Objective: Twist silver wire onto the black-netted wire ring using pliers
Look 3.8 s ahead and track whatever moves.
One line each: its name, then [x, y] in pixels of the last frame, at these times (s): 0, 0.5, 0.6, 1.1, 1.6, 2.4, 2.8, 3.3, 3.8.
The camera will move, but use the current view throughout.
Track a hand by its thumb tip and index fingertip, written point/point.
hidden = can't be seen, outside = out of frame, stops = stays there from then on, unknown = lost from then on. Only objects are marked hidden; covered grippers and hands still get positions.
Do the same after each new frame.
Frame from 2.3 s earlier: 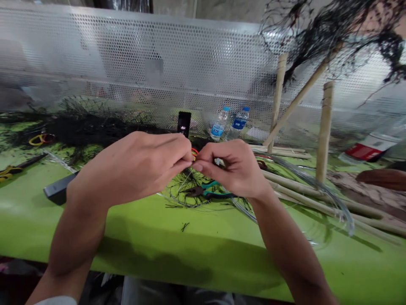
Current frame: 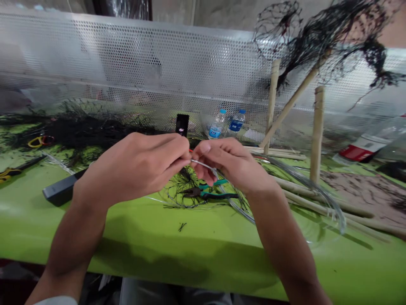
silver wire hoop: [204, 167] [196, 169] [194, 169] [200, 172] [195, 162] [199, 171] [204, 184] stops
left hand: [187, 158]/[176, 164] [183, 158]/[175, 168] [183, 158]/[175, 170] [187, 162]/[174, 173] [182, 154]/[172, 162] [184, 160]/[181, 164] [190, 168]/[181, 178] [193, 172]/[183, 182] [194, 172]/[182, 180]
right hand: [196, 144]/[194, 167] [181, 173]/[198, 176] [183, 174]/[197, 177] [183, 175]/[202, 185] [188, 165]/[178, 168] [181, 167]/[178, 169] [187, 180]/[191, 185] [196, 171]/[199, 169] [201, 173]/[201, 181]

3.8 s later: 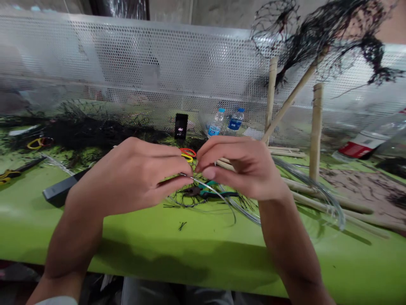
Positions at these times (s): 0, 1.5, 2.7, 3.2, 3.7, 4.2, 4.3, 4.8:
silver wire hoop: [203, 184] [201, 168] [194, 161] [193, 160] [186, 157] [197, 163] [200, 164] [193, 169]
left hand: [191, 171]/[180, 180] [187, 161]/[175, 170] [184, 154]/[174, 160] [183, 156]/[173, 165] [179, 148]/[168, 157] [183, 154]/[177, 161] [182, 155]/[176, 164] [186, 160]/[172, 171]
right hand: [198, 172]/[198, 180] [188, 159]/[194, 172] [184, 165]/[187, 173] [194, 166]/[180, 154] [194, 154]/[179, 154] [189, 151]/[196, 169] [188, 152]/[195, 170] [182, 172]/[197, 179]

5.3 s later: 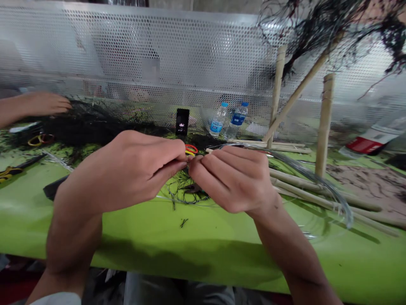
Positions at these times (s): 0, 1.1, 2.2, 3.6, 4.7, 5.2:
silver wire hoop: [190, 163] [184, 153] [190, 155] [183, 152] [181, 150] [182, 162]
left hand: [185, 157]/[174, 172] [175, 146]/[168, 154] [182, 148]/[173, 159] [180, 144]/[170, 155] [180, 145]/[173, 155] [159, 110]/[158, 113]
right hand: [192, 161]/[201, 177] [187, 154]/[183, 149] [186, 155]/[191, 163] [183, 152]/[183, 152] [194, 150]/[180, 155] [208, 132]/[207, 133]

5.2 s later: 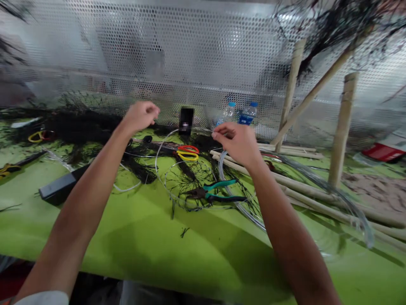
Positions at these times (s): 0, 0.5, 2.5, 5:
silver wire hoop: [184, 165] [193, 173] [196, 216] [194, 185]
small black earbud case: [147, 140] hidden [197, 200] [151, 139]
left hand: [161, 108]/[160, 112] [165, 133]/[161, 129] [186, 201]/[184, 193] [177, 152]/[175, 143]
right hand: [213, 133]/[213, 134] [208, 146]/[207, 148] [204, 194]/[204, 192] [203, 160]/[204, 155]

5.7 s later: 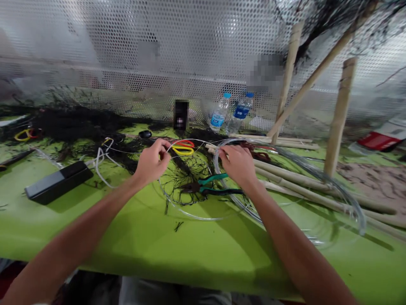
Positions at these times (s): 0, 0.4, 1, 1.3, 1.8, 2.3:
silver wire hoop: [192, 180] [195, 215] [190, 214] [186, 214] [178, 213] hidden
green and black pliers: [206, 186] [206, 186] [206, 186] [206, 186] [211, 177] [345, 122]
left hand: [167, 152]/[169, 147] [177, 163]/[178, 164] [175, 165]/[174, 167] [172, 166]/[171, 171] [176, 149]/[166, 160] unknown
right hand: [221, 151]/[218, 146] [205, 169]/[199, 173] [246, 165]/[244, 167] [222, 196]/[211, 175] [212, 178]/[214, 170] [300, 114]/[282, 117]

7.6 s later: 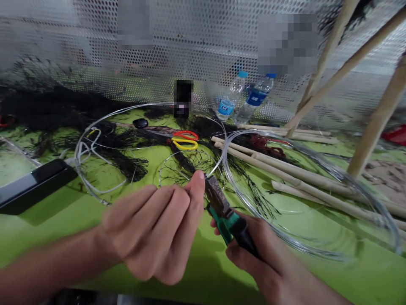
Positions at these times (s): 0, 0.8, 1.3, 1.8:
silver wire hoop: [152, 152] [165, 159] [162, 159] [154, 158]
green and black pliers: [225, 213] [223, 212] [222, 212] [228, 223]
left hand: [181, 191]/[195, 199] [182, 185]/[191, 180] [180, 192]/[184, 200] [173, 181]/[178, 190]
right hand: [234, 238]/[225, 237] [228, 230]/[227, 234] [227, 223]/[218, 200] [231, 235]/[217, 213]

